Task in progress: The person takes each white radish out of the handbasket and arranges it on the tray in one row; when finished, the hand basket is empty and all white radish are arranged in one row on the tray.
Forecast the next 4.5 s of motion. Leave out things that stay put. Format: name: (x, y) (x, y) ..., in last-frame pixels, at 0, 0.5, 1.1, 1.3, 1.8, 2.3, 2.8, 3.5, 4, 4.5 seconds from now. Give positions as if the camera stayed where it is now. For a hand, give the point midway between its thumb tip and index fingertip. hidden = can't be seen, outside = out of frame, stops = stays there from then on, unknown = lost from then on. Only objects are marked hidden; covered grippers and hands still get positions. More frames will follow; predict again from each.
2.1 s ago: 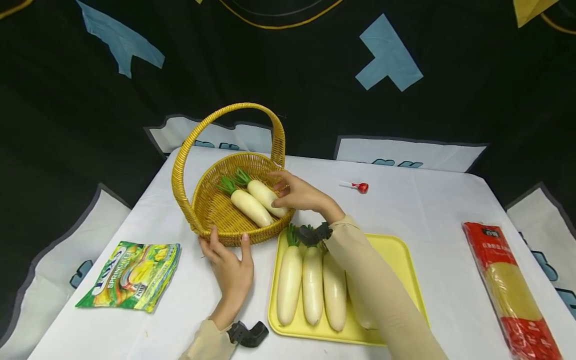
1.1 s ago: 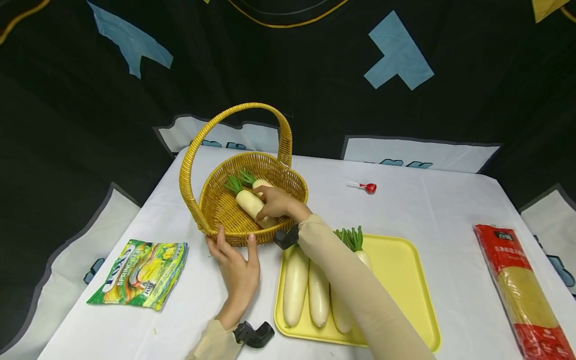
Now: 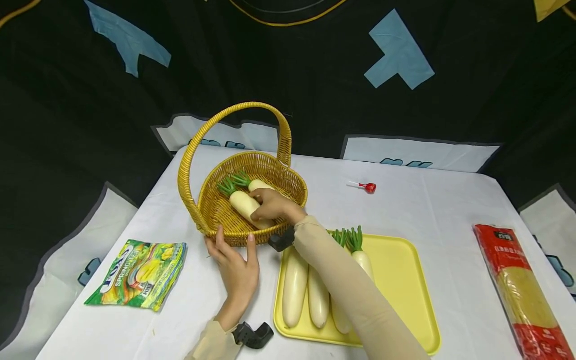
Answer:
white radish with green top: (248, 208) (245, 208) (249, 202) (258, 202) (300, 212) (360, 242) (390, 271) (390, 286) stops
right hand: (245, 205) (243, 203) (250, 199) (260, 199) (301, 210) (358, 238) (386, 265) (382, 278) (384, 259) (368, 210)

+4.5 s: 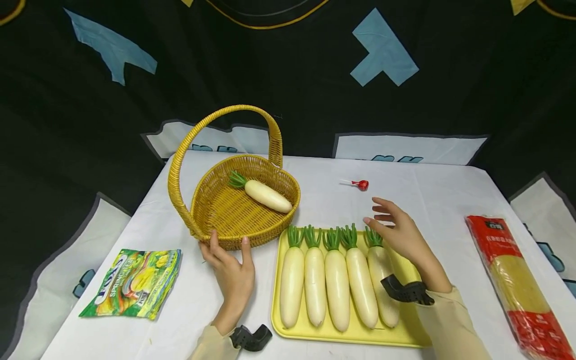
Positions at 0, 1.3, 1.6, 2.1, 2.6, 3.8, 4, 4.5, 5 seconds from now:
white radish with green top: (266, 195) (265, 195) (264, 195) (265, 195) (262, 197) (255, 202) (254, 200) (281, 193) (333, 200)
right hand: (360, 207) (256, 185) (255, 190) (255, 192) (255, 197) (249, 198) (251, 195) (281, 188) (332, 196)

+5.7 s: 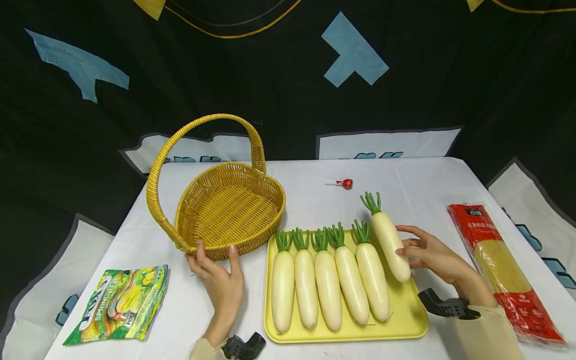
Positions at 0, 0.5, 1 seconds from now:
white radish with green top: (390, 244) (394, 267) (393, 272)
right hand: (388, 238) (388, 259) (385, 263)

